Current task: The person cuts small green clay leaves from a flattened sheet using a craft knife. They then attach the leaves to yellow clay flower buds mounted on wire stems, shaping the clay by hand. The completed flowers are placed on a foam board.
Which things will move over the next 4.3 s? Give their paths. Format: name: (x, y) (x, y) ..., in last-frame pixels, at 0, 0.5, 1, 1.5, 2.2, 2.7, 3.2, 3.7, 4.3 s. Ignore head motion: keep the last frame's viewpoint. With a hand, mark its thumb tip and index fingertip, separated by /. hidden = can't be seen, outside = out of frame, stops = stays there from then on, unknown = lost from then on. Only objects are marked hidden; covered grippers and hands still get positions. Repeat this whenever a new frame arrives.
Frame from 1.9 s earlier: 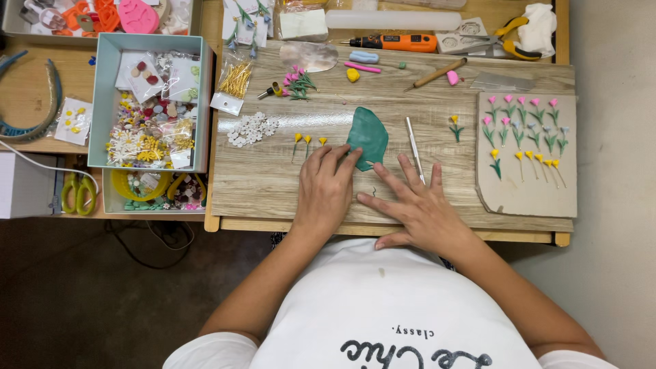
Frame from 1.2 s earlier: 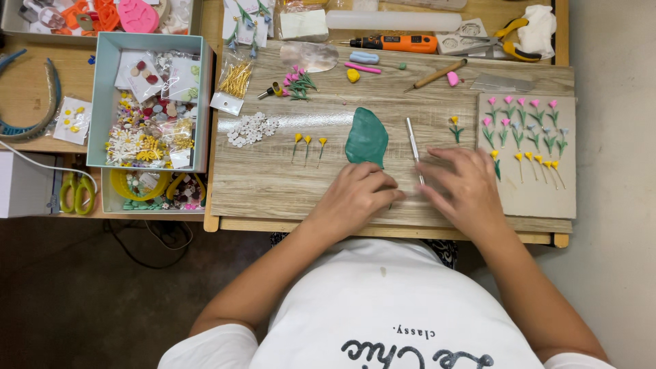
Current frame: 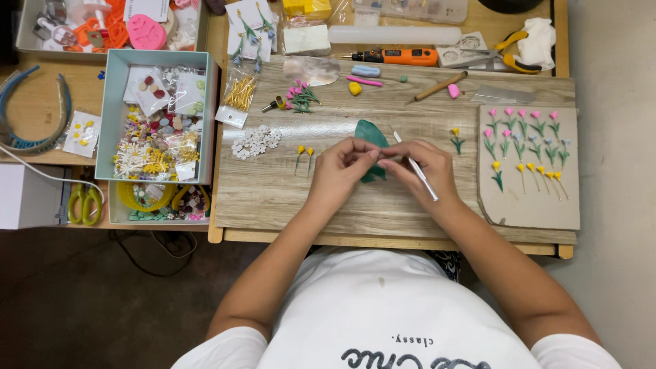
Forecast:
silver craft knife: (416, 168) (434, 168) (458, 168) (436, 176) (447, 190) (442, 197) (450, 203) (442, 164) (445, 161)
thin green clay strip: (378, 154) hidden hidden hidden (403, 165) (402, 167) (403, 166) (403, 166) (408, 170)
left hand: (377, 153)/(378, 148) (387, 170)/(391, 159) (409, 198)/(423, 178) (398, 197)/(412, 185) (402, 206)/(416, 182) (398, 204)/(412, 183) (397, 219)/(410, 196) (383, 215)/(391, 204) (384, 219)/(392, 210)
right hand: (379, 163)/(382, 151) (415, 154)/(413, 151) (439, 156)/(434, 138) (423, 171)/(411, 156) (425, 183)/(435, 182) (416, 189)/(425, 189) (431, 190)/(433, 189) (421, 196)/(438, 152) (410, 216)/(414, 179)

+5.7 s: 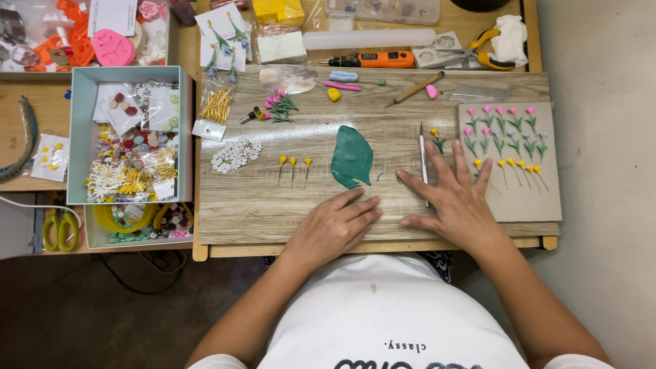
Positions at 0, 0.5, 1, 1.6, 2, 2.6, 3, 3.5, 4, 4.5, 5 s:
thin green clay strip: (397, 174) (394, 172) (397, 170) (397, 170) (397, 170) (404, 172) (400, 193) (401, 188) (398, 176) hidden hidden
left hand: (370, 224)/(378, 215) (370, 224)/(378, 214) (371, 224)/(379, 215) (369, 224)/(379, 214) (371, 224)/(378, 213) (378, 211)/(383, 198) (401, 195)/(404, 182) (399, 194)/(401, 192) (392, 179)/(393, 176) (355, 152)/(356, 148) (344, 154)/(344, 150)
right hand: (401, 222)/(400, 176) (400, 217)/(402, 168) (400, 210)/(405, 165) (422, 167)/(423, 163) (406, 167)/(406, 161) (409, 173)/(410, 170) (404, 193)/(405, 191) (410, 190)/(403, 185) (411, 176)/(405, 164) (374, 162)/(377, 158) (352, 168)/(359, 165)

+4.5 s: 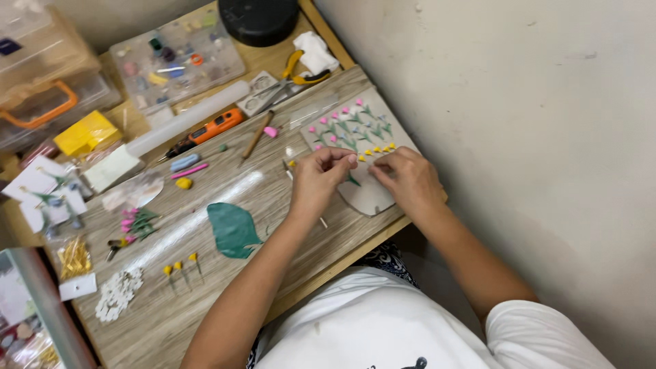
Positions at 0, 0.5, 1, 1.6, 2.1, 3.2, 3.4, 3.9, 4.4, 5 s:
yellow clay bud on wire stem: hidden hidden (323, 166) (371, 164) (368, 171) (372, 178) (372, 178) (363, 178) (364, 175) (368, 173)
left hand: (354, 158)/(355, 153) (343, 159)/(343, 156) (296, 177)/(297, 168) (361, 171)/(365, 165) (370, 174)/(371, 168) (371, 181)/(376, 175) (371, 184)/(374, 174) (370, 179)/(371, 173) (366, 178)/(370, 174) (364, 177)/(370, 168)
right hand: (373, 167)/(376, 163) (352, 172)/(359, 170) (325, 171)/(327, 172) (380, 171)/(381, 165) (377, 178)/(392, 173) (381, 184)/(396, 180) (380, 183)/(398, 181) (391, 181)/(385, 192) (386, 181)/(375, 193) (380, 186)/(379, 192)

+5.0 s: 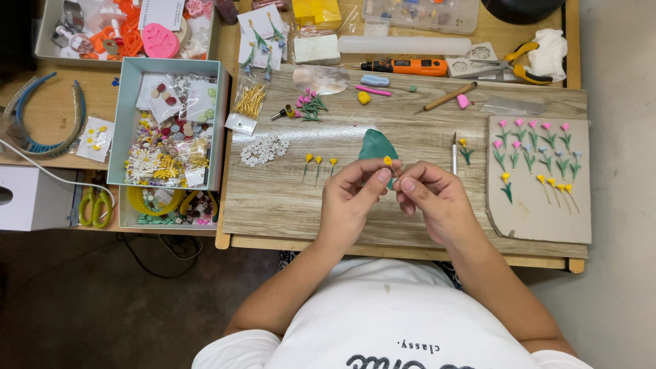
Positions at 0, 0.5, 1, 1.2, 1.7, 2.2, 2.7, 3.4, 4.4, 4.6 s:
left hand: (389, 170)/(396, 162) (393, 172)/(396, 164) (390, 171)/(392, 148) (392, 172)/(398, 157) (397, 177)/(395, 171) (397, 176)/(401, 170) (386, 170)/(403, 164) (402, 180)/(400, 177) (397, 178)/(403, 168) (403, 181)/(403, 172)

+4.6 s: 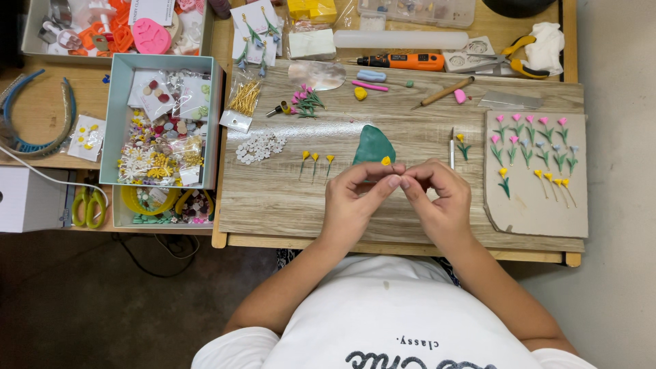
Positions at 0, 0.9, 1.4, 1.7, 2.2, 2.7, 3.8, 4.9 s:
yellow clay bud on wire stem: (391, 167) (391, 160) (384, 162) (385, 164) (389, 170) (407, 181) (403, 177) (411, 166)
left hand: (401, 177)/(401, 168) (391, 175)/(401, 166) (394, 175)/(397, 171) (397, 179)/(392, 175) (394, 180)/(398, 174) (391, 189)/(411, 193) (387, 188)/(403, 196) (378, 172)/(405, 175)
right hand: (402, 175)/(402, 179) (402, 178)/(400, 184) (402, 180)/(397, 187) (414, 175)/(406, 185) (405, 178)/(404, 153) (395, 193)/(390, 149) (396, 189)/(394, 153) (406, 177)/(411, 142)

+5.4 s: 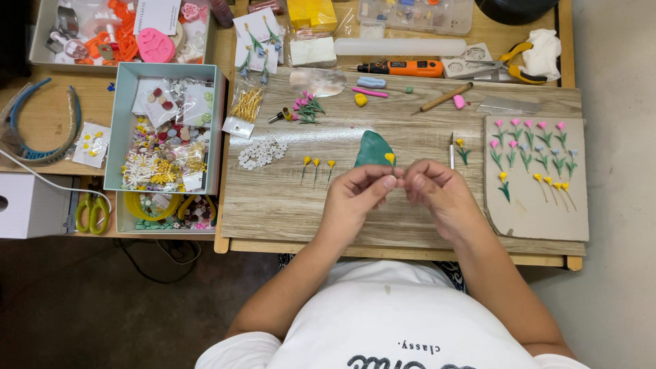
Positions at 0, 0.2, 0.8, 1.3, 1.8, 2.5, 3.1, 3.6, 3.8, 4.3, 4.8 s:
yellow clay bud on wire stem: (393, 165) (388, 161) (390, 165) (390, 167) (390, 169) (392, 171) (391, 169) (394, 172) (402, 172) (397, 183) (397, 178)
left hand: (396, 179)/(398, 168) (391, 172)/(397, 163) (393, 173)/(395, 159) (391, 170)/(394, 162) (390, 167)/(394, 160) (395, 174)/(395, 166) (390, 171)/(394, 166) (388, 173)/(402, 173) (376, 172)/(405, 177) (364, 166)/(409, 179) (362, 162)/(410, 177)
right hand: (412, 175)/(409, 178) (399, 187)/(397, 187) (399, 185)/(399, 183) (397, 188)/(398, 187) (395, 189)/(399, 187) (393, 190)/(397, 188) (391, 189)/(394, 185) (404, 178)/(406, 150) (401, 181)/(404, 147) (389, 191)/(404, 137) (394, 186)/(413, 131)

